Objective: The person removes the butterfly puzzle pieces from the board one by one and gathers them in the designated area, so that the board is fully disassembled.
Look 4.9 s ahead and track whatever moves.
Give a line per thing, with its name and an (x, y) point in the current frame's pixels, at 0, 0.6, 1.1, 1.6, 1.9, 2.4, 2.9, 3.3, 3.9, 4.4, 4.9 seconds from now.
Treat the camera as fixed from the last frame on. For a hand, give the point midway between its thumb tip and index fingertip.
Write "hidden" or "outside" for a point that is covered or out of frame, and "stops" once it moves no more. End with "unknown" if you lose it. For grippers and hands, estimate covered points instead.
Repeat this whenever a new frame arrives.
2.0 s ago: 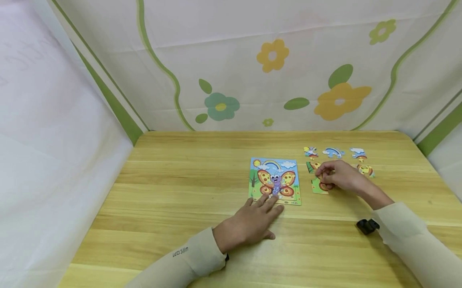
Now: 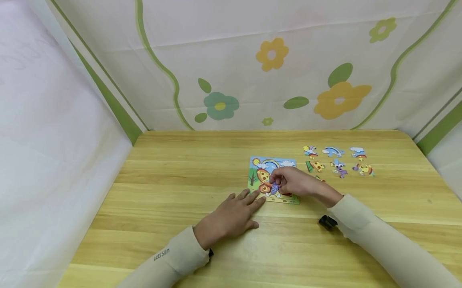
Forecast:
puzzle piece with purple butterfly body: (273, 190) (273, 190) (273, 190) (273, 190) (273, 190) (277, 187) (313, 180) (335, 182) (343, 187) stops
right hand: (277, 190) (278, 190) (279, 190) (276, 188) (276, 187) (282, 183) (318, 176) (339, 176) (347, 182) stops

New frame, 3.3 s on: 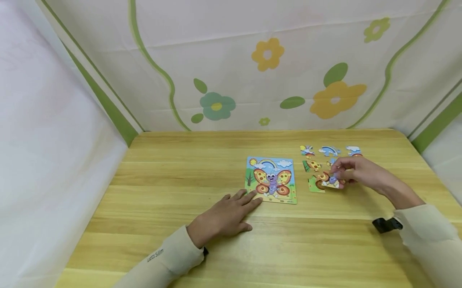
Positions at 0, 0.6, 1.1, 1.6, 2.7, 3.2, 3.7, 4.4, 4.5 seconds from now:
puzzle piece with purple butterfly body: (331, 181) (340, 186) stops
right hand: (335, 175) (344, 180) (347, 180) (348, 180) (288, 187) (284, 189) (285, 189) (286, 186) (287, 185)

